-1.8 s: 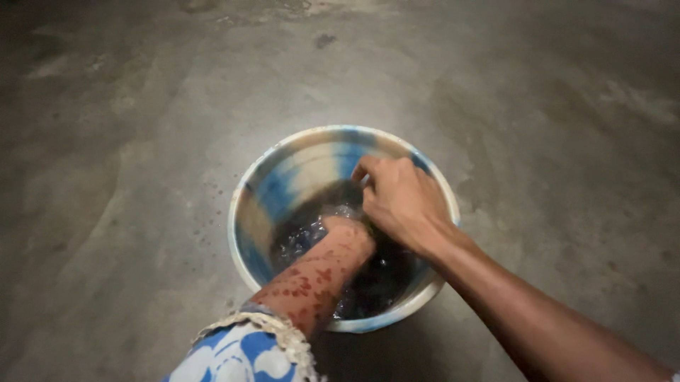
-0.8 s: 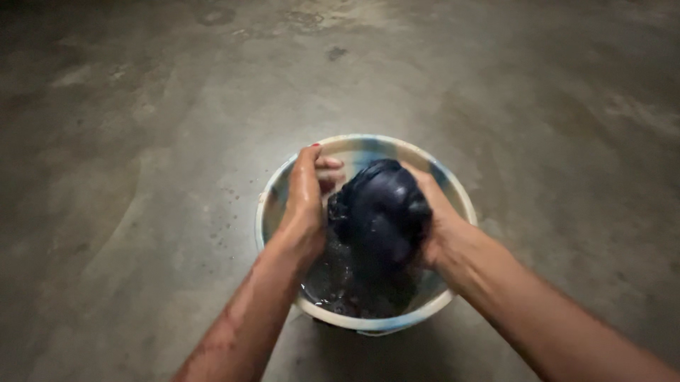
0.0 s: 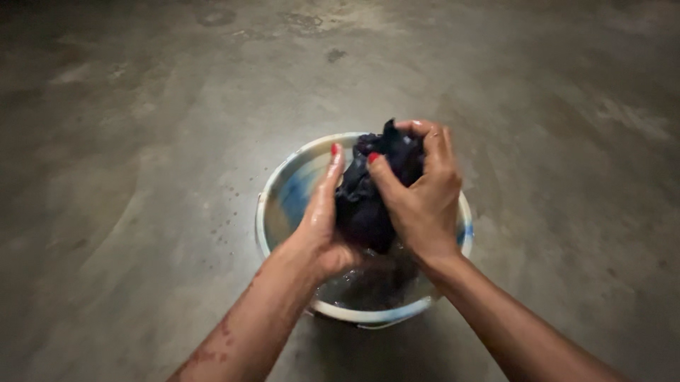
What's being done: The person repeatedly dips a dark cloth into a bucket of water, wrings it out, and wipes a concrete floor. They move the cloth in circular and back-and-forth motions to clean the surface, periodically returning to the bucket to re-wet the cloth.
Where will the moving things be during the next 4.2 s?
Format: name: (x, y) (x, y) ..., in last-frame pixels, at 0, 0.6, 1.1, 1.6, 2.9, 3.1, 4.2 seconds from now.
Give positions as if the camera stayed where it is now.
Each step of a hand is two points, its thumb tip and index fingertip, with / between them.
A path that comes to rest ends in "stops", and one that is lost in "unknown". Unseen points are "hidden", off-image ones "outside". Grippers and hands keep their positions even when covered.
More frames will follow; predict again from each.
dark navy cloth: (374, 189) (368, 202) (364, 203) (350, 190) outside outside outside
left hand: (332, 147)/(388, 181) (340, 163)/(345, 168) (329, 147)/(380, 168) (343, 166)/(376, 174) outside outside outside
right hand: (375, 160)/(403, 131) (377, 155)/(369, 168) (367, 191)/(364, 151) (323, 198)/(327, 173) outside outside outside

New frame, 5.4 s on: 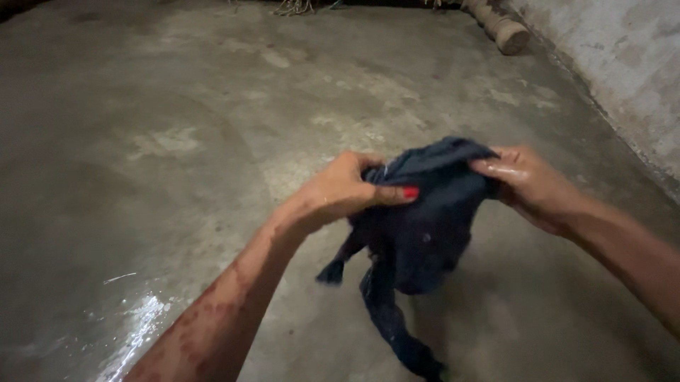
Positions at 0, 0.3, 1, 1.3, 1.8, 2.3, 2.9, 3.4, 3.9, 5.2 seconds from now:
dark navy cloth: (420, 221) (416, 150) (380, 293) (376, 291) (352, 268) (468, 279) (341, 253) (538, 297) (417, 289) (516, 319)
left hand: (400, 198)/(394, 184) (376, 113)/(374, 84) (304, 292)/(287, 262) (312, 297)/(290, 265) (302, 270)/(298, 239) (309, 272)/(300, 246) (300, 269)/(292, 245) (341, 274)/(316, 241) (360, 274)/(344, 242) (434, 305)/(412, 268)
right hand: (471, 164)/(455, 172) (475, 96)/(471, 96) (384, 291)/(414, 242) (356, 260)/(377, 227) (317, 314)/(316, 270) (449, 298)/(462, 261) (321, 291)/(324, 259) (507, 302)/(521, 272) (393, 339)/(400, 299) outside/(507, 332)

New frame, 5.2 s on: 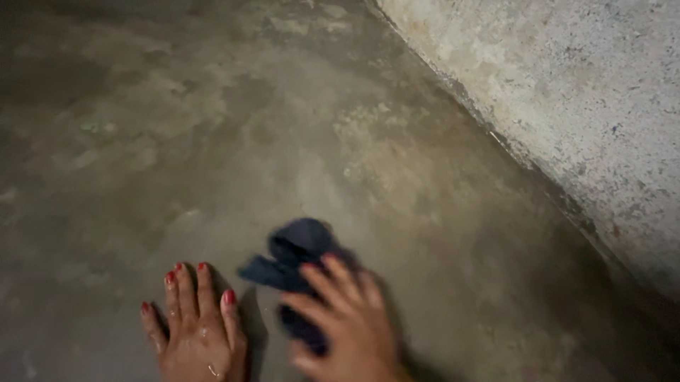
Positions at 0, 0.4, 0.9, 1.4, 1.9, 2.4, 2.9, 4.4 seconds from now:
dark navy cloth: (301, 274) (495, 206) (285, 267) (465, 188) (254, 244) (376, 228) (155, 272) (225, 295)
left hand: (229, 297)/(194, 268) (260, 272)/(213, 242) (232, 275)/(207, 251) (263, 261)/(215, 234) (231, 258)/(204, 233) (82, 332)/(47, 304) (72, 337)/(58, 310) outside
right hand: (301, 346)/(293, 293) (465, 201)/(486, 176) (279, 323)/(269, 276) (439, 182)/(455, 160) (243, 271)/(235, 243) (359, 234)/(365, 205) (134, 300)/(129, 263) (234, 332)/(211, 298)

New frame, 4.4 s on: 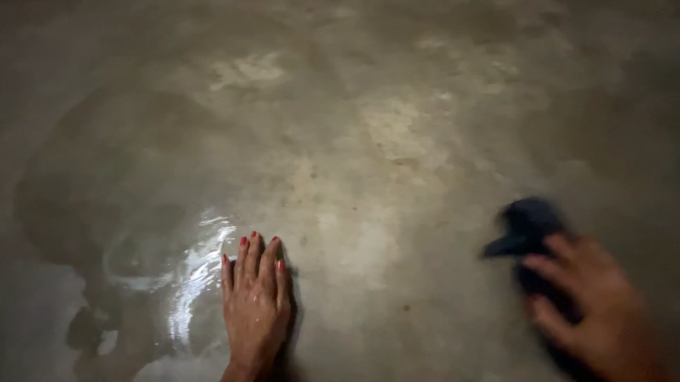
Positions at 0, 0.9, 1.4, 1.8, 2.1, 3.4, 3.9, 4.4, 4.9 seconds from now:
dark navy cloth: (542, 265) (384, 276) (354, 193) (206, 313) (301, 284) (214, 222) outside outside (166, 238)
left hand: (283, 263)/(274, 237) (249, 265)/(239, 251) (217, 298)/(190, 279) (146, 339)/(129, 315) (109, 361)/(67, 348) outside outside outside outside
right hand: (529, 304)/(527, 260) (389, 320)/(372, 281) (331, 209)/(332, 175) (207, 354)/(183, 321) (315, 315)/(287, 285) (211, 239)/(197, 211) outside outside (157, 258)/(148, 227)

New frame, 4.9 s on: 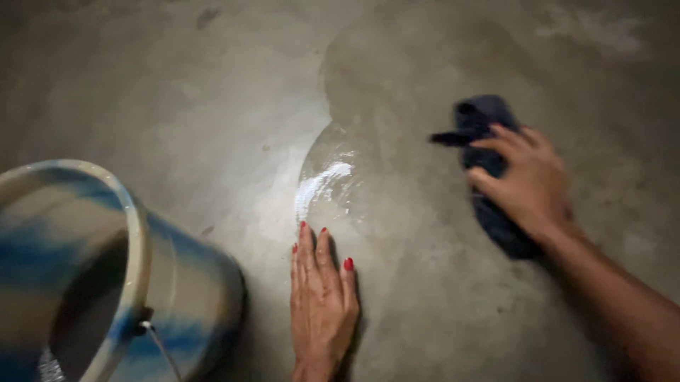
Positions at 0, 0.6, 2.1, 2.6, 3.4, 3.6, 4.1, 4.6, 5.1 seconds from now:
dark navy cloth: (492, 168) (448, 300) (545, 312) outside (188, 311) (175, 308) (146, 338) outside (23, 286)
left hand: (347, 264)/(320, 231) (371, 262)/(342, 227) (514, 279)/(483, 242) outside/(8, 262) (159, 281)/(186, 249) (141, 268)/(167, 238) (102, 326)/(129, 280) unknown
right hand: (471, 181)/(477, 148) (434, 348)/(440, 308) (556, 293)/(543, 275) outside/(25, 349) (157, 330)/(144, 263) (150, 325)/(126, 253) (159, 364)/(143, 235) outside/(127, 288) (54, 370)/(38, 250)

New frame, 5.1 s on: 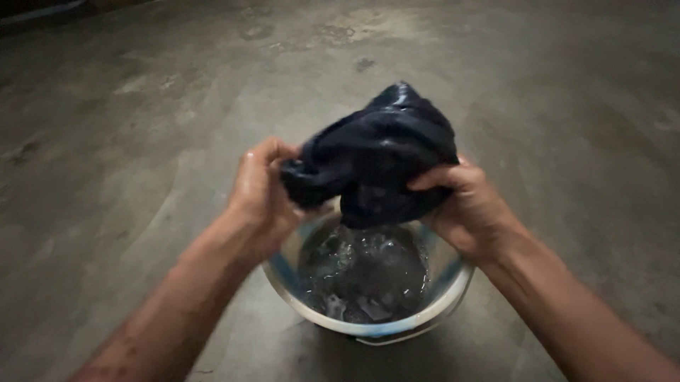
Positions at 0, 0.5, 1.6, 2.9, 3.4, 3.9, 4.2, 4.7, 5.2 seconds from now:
dark navy cloth: (377, 159) (374, 174) (383, 216) (619, 214) outside outside outside (671, 264) outside
left hand: (292, 148)/(318, 151) (334, 135)/(347, 143) (360, 167)/(388, 179) (615, 140)/(555, 174) (634, 238)/(571, 218) (595, 239)/(574, 234) (579, 292)/(592, 273) (569, 278)/(575, 257) (609, 279)/(599, 254)
right hand: (414, 183)/(396, 144) (380, 220)/(371, 176) (376, 173)/(381, 174) (666, 255)/(652, 182) outside outside outside (645, 295)/(670, 253) outside

